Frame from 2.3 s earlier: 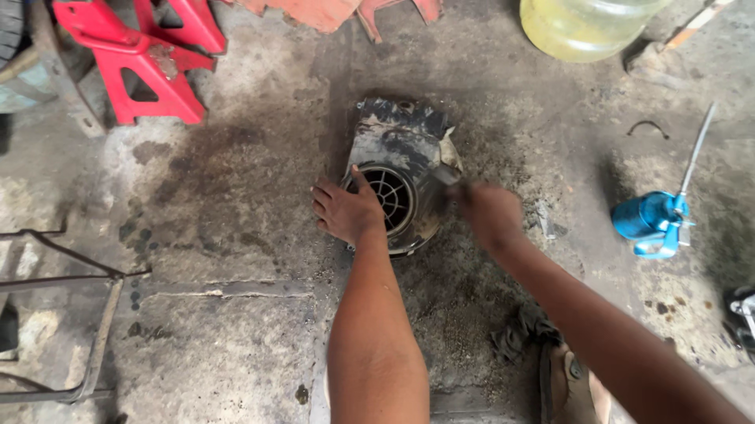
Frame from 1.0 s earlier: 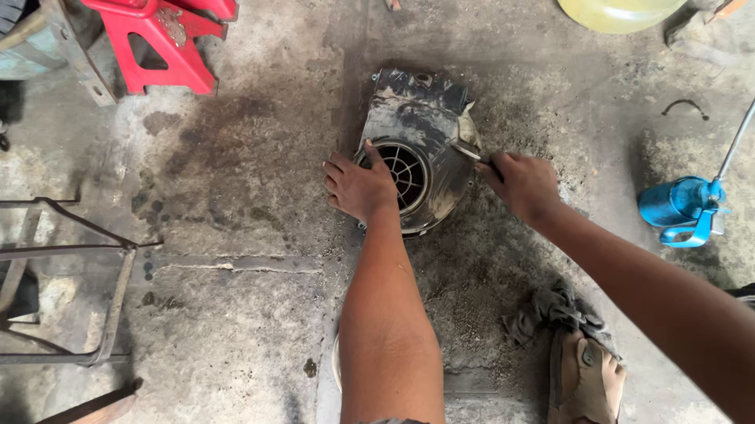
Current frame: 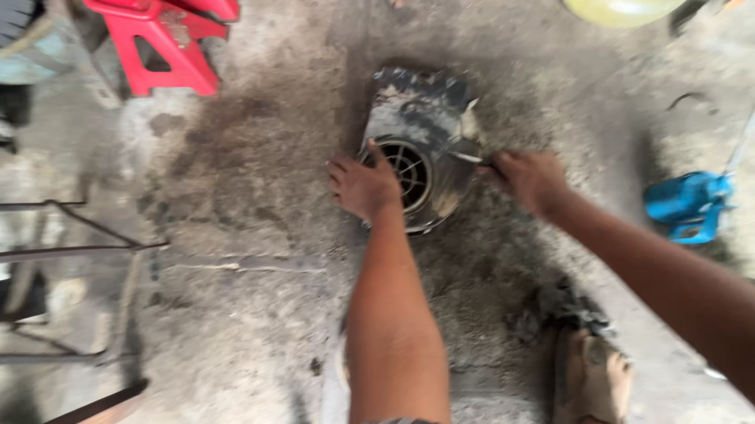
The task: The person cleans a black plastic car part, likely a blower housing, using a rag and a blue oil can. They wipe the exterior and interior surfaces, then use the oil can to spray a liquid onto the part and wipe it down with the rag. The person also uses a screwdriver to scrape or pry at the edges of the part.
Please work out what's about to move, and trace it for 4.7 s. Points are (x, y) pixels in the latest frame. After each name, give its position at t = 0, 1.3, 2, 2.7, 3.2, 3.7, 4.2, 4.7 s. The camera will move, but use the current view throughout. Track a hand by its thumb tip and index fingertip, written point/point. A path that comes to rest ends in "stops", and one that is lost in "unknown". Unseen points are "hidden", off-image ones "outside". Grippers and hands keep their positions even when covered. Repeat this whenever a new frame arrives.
black plastic blower housing: (418, 148) (422, 148) (428, 145) (417, 139) (418, 135) stops
green-handled screwdriver: (484, 163) (481, 197) (482, 199) (474, 209) (487, 179) (478, 180) (484, 157) (471, 202)
left hand: (371, 141)/(333, 155) (373, 141)/(338, 151) (443, 156)/(417, 115) (433, 148)/(384, 112) (427, 143)/(377, 107) (425, 145)/(373, 110) (424, 144)/(373, 111) (428, 146)/(374, 125)
right hand: (482, 180)/(500, 180) (473, 212)/(488, 215) (476, 207)/(494, 208) (469, 215)/(486, 213) (486, 189)/(504, 193) (473, 189)/(501, 188) (482, 175)/(510, 185) (468, 211)/(484, 208)

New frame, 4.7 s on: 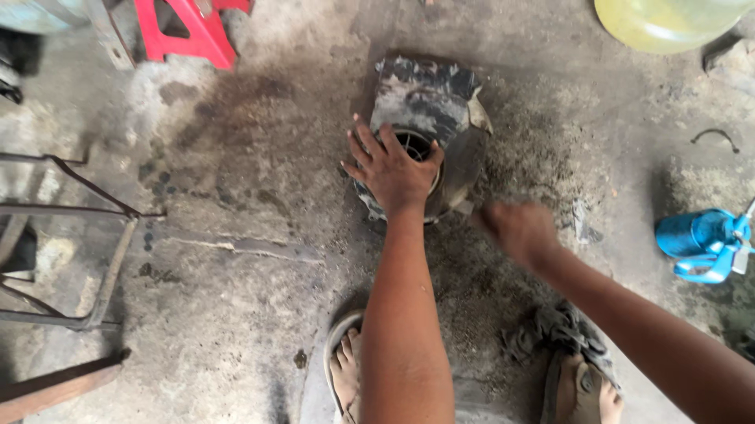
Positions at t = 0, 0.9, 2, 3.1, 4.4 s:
green-handled screwdriver: (474, 212) (501, 216) (481, 220) (478, 216) (480, 205)
right hand: (470, 221)/(486, 219) (496, 224)/(502, 229) (483, 221)/(484, 227) (475, 221)/(477, 232) (480, 210)/(484, 223)

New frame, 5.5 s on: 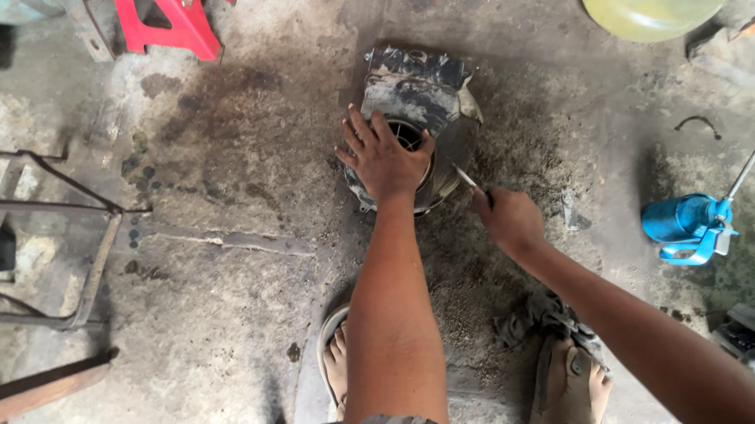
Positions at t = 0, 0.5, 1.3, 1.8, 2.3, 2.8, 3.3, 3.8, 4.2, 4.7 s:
black plastic blower housing: (416, 124) (415, 125) (409, 127) (403, 138) (435, 54) (475, 45) (436, 20) (417, 82) (405, 168) (404, 162)
green-handled screwdriver: (479, 190) (466, 221) (454, 222) (521, 254) stops
left hand: (427, 140)/(372, 110) (425, 139)/(370, 111) (417, 142)/(370, 111) (355, 116)/(298, 109) (391, 43)/(353, 98) (396, 63)/(380, 128) (327, 95)/(354, 144) (321, 118)/(345, 162) (323, 174)/(318, 183) (344, 155)/(338, 178)
right hand: (470, 197)/(486, 216) (466, 226)/(476, 242) (453, 231)/(456, 221) (502, 155)/(499, 152) (551, 119)/(492, 123) (578, 147)/(562, 150) (588, 141)/(570, 146) (628, 127)/(605, 136) (732, 143)/(730, 142) (693, 239)/(686, 257)

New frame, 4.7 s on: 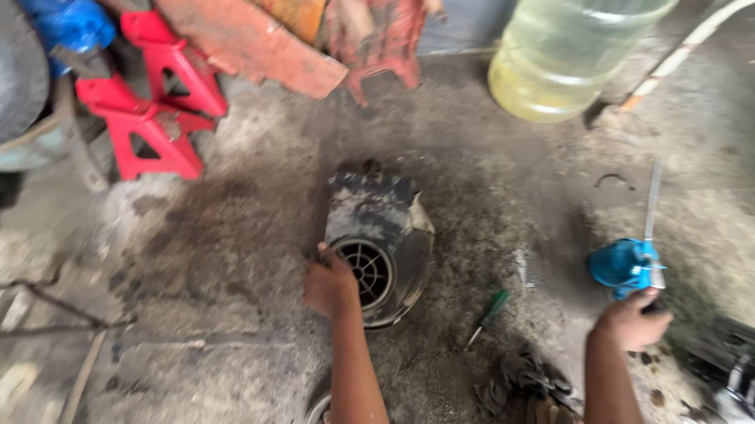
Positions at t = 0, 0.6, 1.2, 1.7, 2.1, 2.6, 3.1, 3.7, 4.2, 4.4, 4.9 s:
black plastic blower housing: (377, 245) (395, 227) (398, 224) (399, 223) (398, 222) (397, 223) (402, 221) (399, 215) (407, 244) (414, 238) (457, 346)
blue oil can: (625, 266) (565, 273) (509, 271) (504, 268) (500, 267) (552, 260) (637, 303) stops
dirty gray rag: (521, 379) (521, 379) (521, 379) (521, 379) (521, 379) (521, 379) (521, 379) (521, 379) (501, 378) (436, 315) (462, 225)
left hand: (323, 245)/(321, 266) (336, 200)/(323, 210) (337, 206)/(337, 223) (340, 204)/(339, 220) (339, 203)/(339, 219) (339, 204)/(337, 219) (340, 203)/(341, 217) (338, 196)/(333, 209) (378, 208)/(346, 201) (375, 208)/(350, 201) (420, 185)/(444, 196)
right hand: (653, 287)/(656, 305) (621, 267)/(608, 276) (542, 252)/(538, 265) (551, 252)/(544, 261) (551, 253)/(543, 260) (634, 272)/(615, 279) (555, 281)/(558, 267) (514, 386)/(515, 362) (472, 387)/(468, 381) (435, 294)/(420, 266) (465, 195)/(464, 184)

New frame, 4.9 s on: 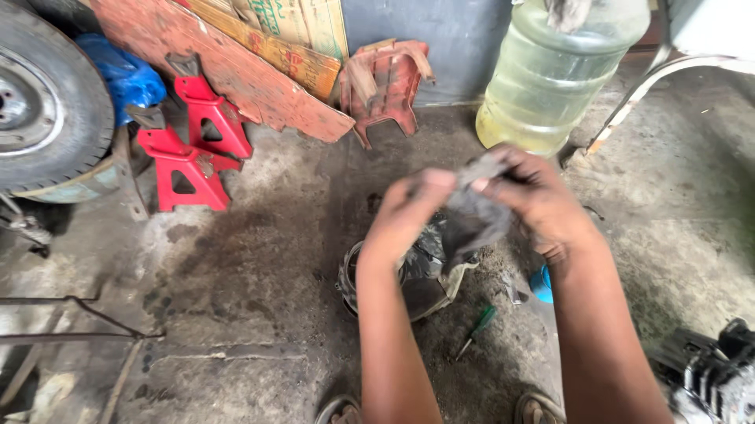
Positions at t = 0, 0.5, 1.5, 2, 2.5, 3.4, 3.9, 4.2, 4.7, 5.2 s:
dirty gray rag: (474, 210) (527, 198) (492, 201) (483, 186) (470, 207) (492, 207) (482, 204) (476, 211) (486, 224) (486, 180)
left hand: (434, 173)/(456, 185) (496, 170)/(489, 184) (438, 153)/(451, 156) (447, 147)/(451, 154) (362, 155)/(384, 105) (463, 150)/(459, 115) (451, 178)/(451, 159) (441, 176)/(454, 149) (432, 181)/(455, 149) (468, 169)/(470, 166)
right hand: (476, 183)/(475, 173) (570, 108)/(537, 113) (516, 140)/(502, 155) (507, 150)/(497, 159) (459, 192)/(449, 174) (527, 155)/(504, 141) (497, 164)/(484, 172) (486, 181)/(477, 184) (496, 188)/(484, 181) (491, 163)/(474, 154)

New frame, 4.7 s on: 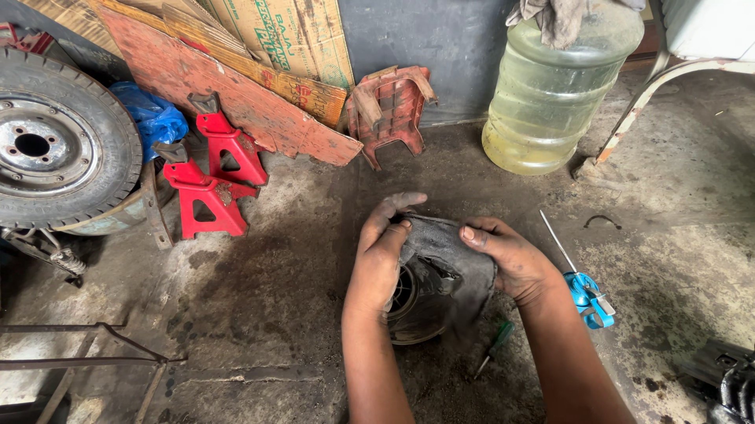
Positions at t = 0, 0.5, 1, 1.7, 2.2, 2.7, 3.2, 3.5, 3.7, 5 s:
black plastic blower housing: (420, 294) (420, 294) (420, 294) (397, 221) (395, 217) (378, 231) (381, 232) (391, 222) (397, 218) (381, 219)
dirty gray rag: (454, 261) (453, 225) (535, 275) (513, 314) (501, 299) (490, 291) (486, 288) (491, 279) (480, 285) (471, 273)
left hand: (406, 229)/(422, 202) (442, 218)/(443, 214) (395, 264)/(395, 271) (389, 263)/(372, 256) (396, 263)/(375, 253) (395, 262)/(376, 251) (398, 264)/(377, 252) stops
right hand: (467, 232)/(461, 227) (458, 211)/(445, 205) (541, 231)/(539, 224) (490, 310)/(479, 293) (491, 304)/(466, 291) (495, 304)/(481, 293) (511, 304)/(480, 290) (507, 275)/(478, 286) (486, 292)/(492, 289) (493, 286)/(481, 278)

